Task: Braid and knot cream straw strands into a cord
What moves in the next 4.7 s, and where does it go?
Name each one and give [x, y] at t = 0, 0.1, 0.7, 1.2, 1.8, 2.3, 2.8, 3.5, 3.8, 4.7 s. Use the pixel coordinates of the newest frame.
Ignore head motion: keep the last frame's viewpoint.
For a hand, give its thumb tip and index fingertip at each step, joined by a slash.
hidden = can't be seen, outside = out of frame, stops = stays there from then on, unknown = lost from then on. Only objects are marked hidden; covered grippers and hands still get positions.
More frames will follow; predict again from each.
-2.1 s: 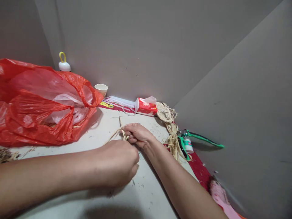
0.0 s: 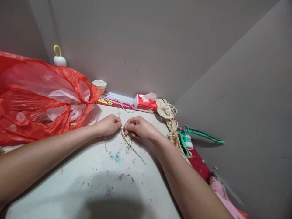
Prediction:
left hand: [122, 126]/[118, 129] [122, 126]/[118, 129] [122, 128]/[118, 129] [122, 126]/[119, 129] [125, 125]/[118, 127] [124, 124]/[122, 130] [123, 123]/[124, 127] [119, 129]/[120, 131] unknown
right hand: [124, 128]/[126, 130] [124, 128]/[127, 130] [122, 128]/[122, 133] [114, 143]/[119, 150] [119, 123]/[125, 129] [121, 123]/[124, 131] [124, 126]/[129, 127] [120, 127]/[123, 130] [118, 127]/[127, 130] [122, 125]/[123, 129]

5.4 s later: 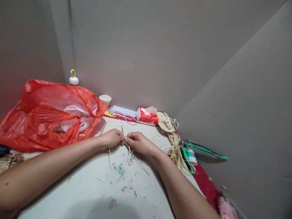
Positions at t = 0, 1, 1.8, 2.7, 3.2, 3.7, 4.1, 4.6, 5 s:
tied bundle of cream straw: [176, 149] [176, 149] [176, 149] [176, 149] [179, 157] [181, 154] [180, 161] [182, 163] [199, 149]
right hand: [126, 141]/[130, 145] [128, 141]/[130, 147] [126, 139]/[131, 149] [184, 137]/[187, 141] [178, 139]/[180, 141] [184, 136]/[188, 139] [175, 137]/[175, 139] [176, 141]/[176, 141] [191, 127]/[193, 132]

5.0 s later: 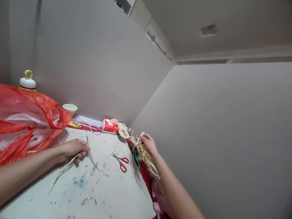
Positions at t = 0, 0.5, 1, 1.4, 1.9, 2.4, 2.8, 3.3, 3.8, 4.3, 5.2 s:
tied bundle of cream straw: [142, 150] [138, 140] [131, 151] [131, 151] [131, 151] [134, 150] [135, 153] [134, 154] [137, 146] [134, 156] [133, 159]
short cream straw piece: hidden [148, 126] [158, 122] [143, 126] hidden hidden hidden hidden hidden hidden hidden
right hand: [139, 135]/[140, 138] [145, 128]/[145, 130] [155, 120]/[154, 122] [142, 125]/[142, 128] [138, 135]/[137, 136] [133, 137]/[135, 139] [137, 142]/[138, 141] [131, 139]/[131, 139] [139, 132]/[140, 134] [136, 138]/[137, 139] [135, 138]/[137, 143]

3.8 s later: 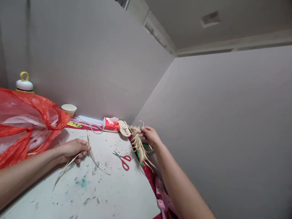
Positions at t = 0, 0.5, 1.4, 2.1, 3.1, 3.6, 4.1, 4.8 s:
tied bundle of cream straw: [139, 144] [136, 154] [135, 156] [135, 156] [135, 149] [136, 144] [141, 139] [145, 117]
right hand: [141, 129]/[142, 131] [137, 135]/[138, 136] [137, 135]/[138, 140] [136, 136]/[136, 137] unknown

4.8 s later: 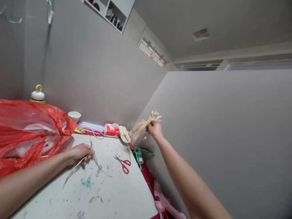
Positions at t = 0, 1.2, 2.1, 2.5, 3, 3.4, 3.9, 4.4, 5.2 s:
braided cream straw cord: [93, 153] [94, 153] [97, 149] [98, 149] [98, 149] [97, 149] [96, 149] stops
tied bundle of cream straw: [144, 125] [131, 153] stops
long cream straw strand: [149, 123] [152, 114] [109, 171] [109, 172] [110, 172] [107, 169] [98, 150] [102, 151] [105, 186]
left hand: [98, 153]/[93, 155] [98, 152]/[93, 155] [98, 149]/[97, 151] [98, 148]/[98, 151] [99, 150]/[98, 152] [100, 150]/[96, 153] [100, 149]/[94, 153] [98, 149]/[96, 152] [97, 147]/[94, 150]
right hand: [151, 120]/[150, 121] [161, 112]/[159, 110] [100, 148]/[103, 150] [101, 149]/[103, 151] [100, 151]/[102, 153] [97, 152]/[95, 155] [97, 151]/[98, 159] [103, 152]/[105, 156] [91, 149]/[95, 156]

